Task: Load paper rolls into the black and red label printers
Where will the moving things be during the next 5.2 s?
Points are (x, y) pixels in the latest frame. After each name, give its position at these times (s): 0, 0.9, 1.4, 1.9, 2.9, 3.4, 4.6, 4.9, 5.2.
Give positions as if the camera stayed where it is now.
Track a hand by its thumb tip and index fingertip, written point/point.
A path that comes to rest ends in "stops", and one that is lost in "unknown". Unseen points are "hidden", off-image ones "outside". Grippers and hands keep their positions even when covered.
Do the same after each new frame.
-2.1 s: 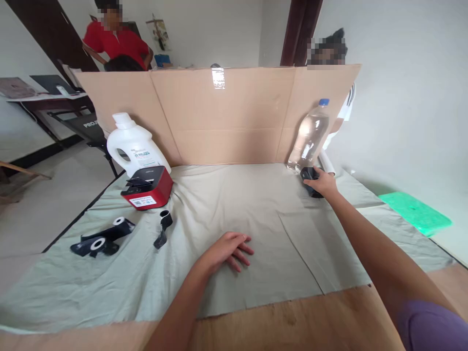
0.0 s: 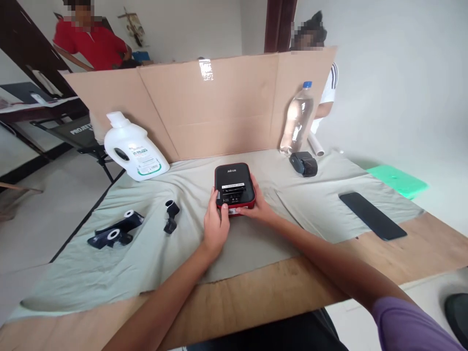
red and black label printer: (234, 188) (233, 195) (232, 196) (233, 196) (233, 196) (231, 199) (229, 201) (228, 191) (224, 197)
black paper roll with thick white end: hidden hidden hidden hidden (233, 198) (233, 198) (163, 177) (136, 210) (153, 223)
left hand: (224, 204)/(218, 189) (223, 209)/(217, 198) (212, 203)/(217, 203) (213, 197)/(216, 207) (213, 199)/(217, 206) (211, 199)/(217, 202) (213, 199)/(218, 196) (215, 197)/(220, 197) (212, 200)/(217, 195)
right hand: (234, 213)/(251, 174) (236, 216)/(247, 180) (237, 215)/(245, 186) (237, 214)/(245, 188) (239, 212)/(246, 182) (249, 177)/(242, 173) (165, 175)/(168, 168) (134, 211)/(136, 202) (146, 223)/(144, 215)

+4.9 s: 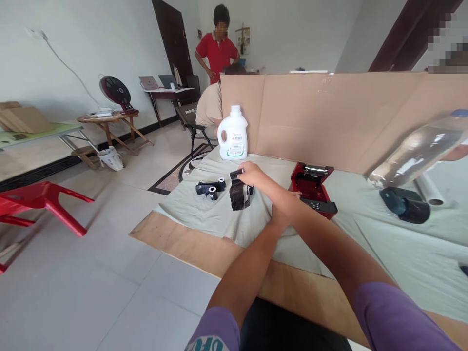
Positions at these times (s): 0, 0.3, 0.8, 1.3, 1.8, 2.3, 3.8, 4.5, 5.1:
black paper roll with thin white core: (249, 190) (249, 190) (249, 190) (275, 174) (317, 174) (320, 183) (314, 198) (314, 198) hidden
black paper roll with thick white end: (238, 179) (236, 194) (235, 191) stops
right hand: (237, 179)/(237, 174) (232, 191)/(231, 186) (249, 189)/(250, 185) (279, 177)/(279, 171) (321, 182)/(315, 177) (327, 184)/(317, 180) (318, 190)/(314, 188) (337, 176)/(329, 179) (328, 196)/(325, 183)

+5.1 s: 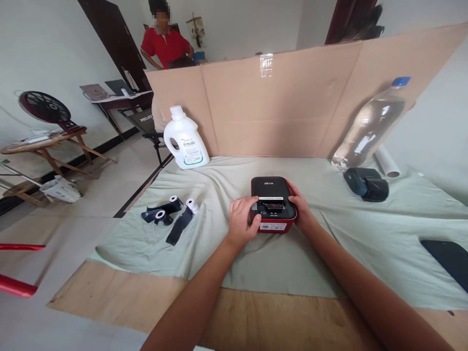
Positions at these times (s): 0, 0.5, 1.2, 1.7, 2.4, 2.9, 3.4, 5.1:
red and black label printer: (272, 204) (273, 204) (272, 204) (272, 204) (270, 205) (272, 205) (271, 204) (189, 172)
left hand: (259, 214)/(259, 200) (258, 214)/(259, 200) (257, 212)/(258, 202) (255, 210)/(258, 204) (255, 210)/(258, 202) (255, 189)/(253, 180) (258, 195)/(263, 182) (179, 166)/(182, 168)
right hand: (287, 196)/(284, 180) (291, 194)/(284, 182) (290, 195)/(284, 183) (289, 197)/(284, 182) (288, 198)/(284, 185) (291, 190)/(284, 181) (288, 195)/(281, 182) (185, 180)/(197, 160)

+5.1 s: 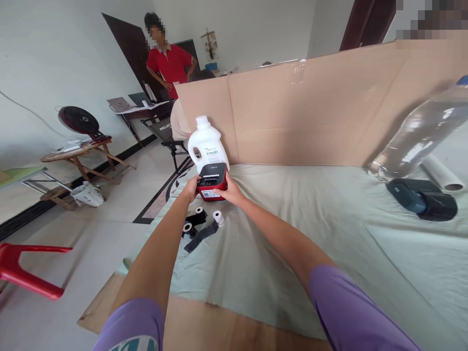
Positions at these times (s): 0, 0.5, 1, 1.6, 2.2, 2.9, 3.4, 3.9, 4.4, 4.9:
small black label printer: (422, 200) (422, 200) (424, 200) (325, 234) (329, 246) (326, 246) stops
left hand: (203, 175)/(205, 178) (306, 246)/(313, 233) (353, 298)/(353, 265) (306, 245)/(308, 226) (299, 247)/(309, 232) (295, 251)/(307, 233) (295, 250)/(306, 233) (295, 249)/(306, 232) (297, 250)/(307, 234) (298, 249)/(305, 240)
right hand: (211, 190)/(221, 169) (370, 207)/(368, 197) (404, 200)/(432, 185) (314, 246)/(340, 214) (336, 235)/(336, 218) (347, 235)/(330, 226) (349, 235)/(330, 226) (348, 236)/(331, 227) (345, 238)/(331, 226) (341, 236)/(330, 226)

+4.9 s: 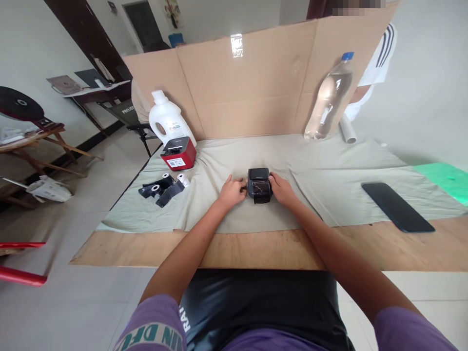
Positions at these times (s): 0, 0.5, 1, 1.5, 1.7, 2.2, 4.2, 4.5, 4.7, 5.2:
small black label printer: (259, 184) (259, 185) (260, 185) (260, 184) (261, 184) (260, 179) hidden (257, 174) (258, 175) (259, 180)
black paper roll with thick white end: (183, 181) (183, 181) (183, 181) (183, 181) (183, 181) (183, 181) (183, 181) (182, 179) (181, 177) (221, 171)
black paper roll with curled tail: hidden hidden hidden hidden hidden (259, 180) (191, 171) stops
left hand: (242, 190)/(250, 185) (243, 189)/(252, 182) (241, 187)/(252, 179) (242, 188)/(251, 175) stops
right hand: (270, 176)/(268, 173) (270, 176)/(267, 172) (271, 176)/(267, 172) (272, 174)/(267, 163) (267, 176)/(264, 163) (263, 152)/(266, 162) (179, 169)/(186, 165) (182, 181)/(180, 178) (179, 181)/(176, 179) (227, 170)/(223, 164)

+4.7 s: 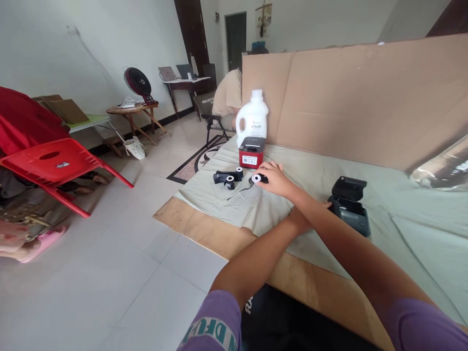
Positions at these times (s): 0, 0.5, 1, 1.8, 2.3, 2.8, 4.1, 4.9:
small black label printer: (350, 208) (349, 214) (349, 214) (349, 214) (349, 212) (348, 216) (344, 218) (344, 220)
black paper roll with thick white end: (260, 178) (313, 189) (334, 198) (357, 206) (358, 214) (358, 222) hidden hidden
left hand: (325, 217)/(333, 204) (316, 184)/(318, 187) (336, 196)/(326, 190) (364, 239)/(350, 212) (363, 237)/(349, 212) (367, 244)/(362, 243) (354, 241)/(362, 244) (353, 240)/(363, 245)
right hand: (257, 182)/(254, 178) (331, 192)/(326, 184) (344, 199)/(334, 191) (358, 204)/(351, 200) (353, 204)/(345, 203) (362, 195)/(356, 190) (346, 209)/(340, 197) (350, 215)/(344, 202)

